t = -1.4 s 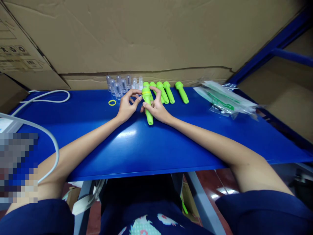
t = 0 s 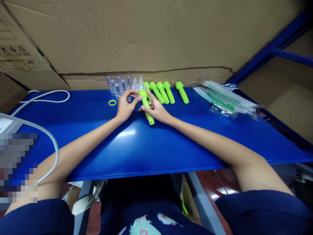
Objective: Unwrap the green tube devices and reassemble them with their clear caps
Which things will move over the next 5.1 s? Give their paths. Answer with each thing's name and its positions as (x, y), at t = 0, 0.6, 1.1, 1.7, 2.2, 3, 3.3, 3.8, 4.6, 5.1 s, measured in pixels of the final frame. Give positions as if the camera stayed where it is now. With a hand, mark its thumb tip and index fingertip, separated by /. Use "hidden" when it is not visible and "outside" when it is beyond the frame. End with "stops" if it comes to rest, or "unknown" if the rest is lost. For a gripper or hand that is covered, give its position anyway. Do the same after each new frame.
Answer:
left hand: (143, 96)/(138, 93) (143, 96)/(139, 96) (144, 97)/(139, 95) (144, 97)/(139, 95) (146, 99)/(141, 99) (146, 98)/(142, 98) (144, 97)/(138, 94) (143, 96)/(140, 94) (143, 97)/(143, 97) (144, 97)/(142, 95)
right hand: (140, 108)/(143, 90) (140, 108)/(143, 89) (141, 108)/(144, 89) (139, 109)/(145, 95) (139, 109)/(146, 97) (140, 110)/(146, 97) (139, 107)/(147, 95) (139, 106)/(143, 96) (140, 106)/(145, 98) (139, 105)/(147, 92)

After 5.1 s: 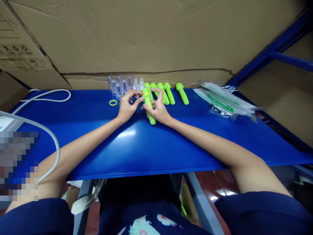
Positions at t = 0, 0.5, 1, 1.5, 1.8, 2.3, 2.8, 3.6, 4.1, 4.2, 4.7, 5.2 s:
green tube device: (149, 106) (148, 107) (149, 106) (149, 107) (149, 107) (148, 105) (149, 106) (149, 106) (149, 106) (149, 105) (146, 101) (144, 97)
left hand: (145, 97)/(143, 95) (146, 97)/(142, 95) (144, 98)/(143, 94) (143, 98)/(143, 96) (145, 98)/(146, 94) (144, 98)/(141, 94) (145, 97)/(144, 95) (145, 97)/(142, 95) (145, 97)/(142, 95) (145, 97)/(142, 95) (143, 96)/(141, 92) (144, 100)/(140, 85)
right hand: (140, 105)/(148, 93) (140, 105)/(148, 96) (141, 102)/(145, 97) (140, 104)/(145, 99) (140, 105)/(144, 98) (144, 98)/(142, 103) (140, 103)/(143, 105) (139, 105)/(143, 103) (141, 104)/(144, 104) (141, 104)/(144, 102) (139, 107)/(144, 98) (140, 105)/(140, 100)

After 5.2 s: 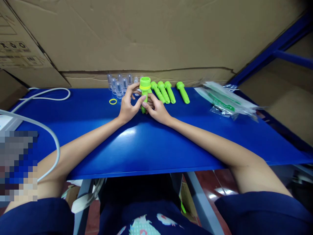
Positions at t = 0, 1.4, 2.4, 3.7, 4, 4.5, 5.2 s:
green tube device: (145, 95) (162, 79) (174, 86) (174, 89) stops
green tube device: (183, 92) (183, 92) (183, 92) (183, 92) (183, 92) (183, 91) (182, 75)
yellow rubber ring: (145, 87) (166, 67) (175, 79) (175, 82) (174, 86) hidden hidden
left hand: (145, 99)/(141, 83) (146, 97)/(147, 91) (146, 99)/(149, 100) (146, 100)/(149, 102) (146, 101)/(149, 102) (128, 91)/(127, 90) (116, 105)/(116, 104)
right hand: (140, 104)/(140, 99) (155, 85)/(156, 84) (172, 90)/(180, 82) (174, 90)/(177, 92) (174, 92)/(178, 94) (184, 87)/(190, 85) (181, 78)/(187, 76)

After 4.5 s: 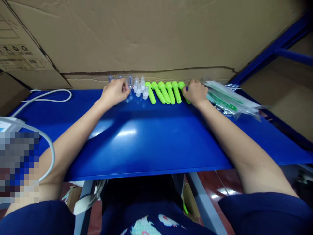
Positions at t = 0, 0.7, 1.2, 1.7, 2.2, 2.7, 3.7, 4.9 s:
green tube device: (184, 91) (177, 77) (131, 97) (145, 103) (147, 102) (145, 104) (151, 111) (151, 110)
yellow rubber ring: hidden hidden hidden (137, 93) (139, 92) (141, 91) (144, 98) (144, 99)
left hand: (129, 92)/(128, 91) (117, 106)/(117, 104) (139, 97)/(139, 96) (141, 95)/(143, 91) (142, 91)/(140, 89) (147, 92)/(143, 85) (145, 101)/(140, 95) (143, 97)/(141, 96)
right hand: (185, 88)/(191, 85) (182, 78)/(188, 76) (155, 99)/(159, 93) (149, 107)/(151, 100) (150, 106)/(151, 99) (144, 102)/(148, 100) (145, 102)/(142, 97) (143, 104)/(144, 98)

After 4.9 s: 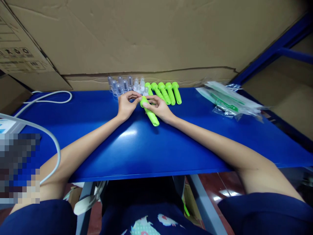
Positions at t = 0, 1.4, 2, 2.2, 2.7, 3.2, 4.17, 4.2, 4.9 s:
left hand: (142, 98)/(141, 97) (146, 95)/(145, 94) (145, 95)/(143, 95) (145, 96)/(144, 96) (147, 99)/(145, 96) (150, 102)/(143, 100) stops
right hand: (143, 105)/(143, 99) (143, 110)/(147, 98) (143, 108)/(148, 99) (143, 108)/(149, 98) (144, 108)/(147, 96) (143, 108)/(150, 100) stops

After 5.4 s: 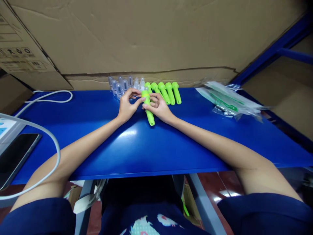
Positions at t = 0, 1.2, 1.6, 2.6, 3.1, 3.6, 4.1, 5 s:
green tube device: (148, 108) (149, 108) (151, 108) (153, 104) stops
yellow rubber ring: (145, 95) (146, 95) (148, 95) (150, 93) stops
left hand: (147, 98)/(140, 94) (146, 98)/(143, 96) (146, 99)/(146, 95) (142, 101)/(146, 93) (142, 103)/(147, 94) (142, 104)/(148, 94) (142, 103)/(147, 94) (148, 109)/(151, 96)
right hand: (143, 106)/(148, 96) (142, 105)/(144, 98) (142, 105)/(146, 97) (149, 96)/(148, 100) stops

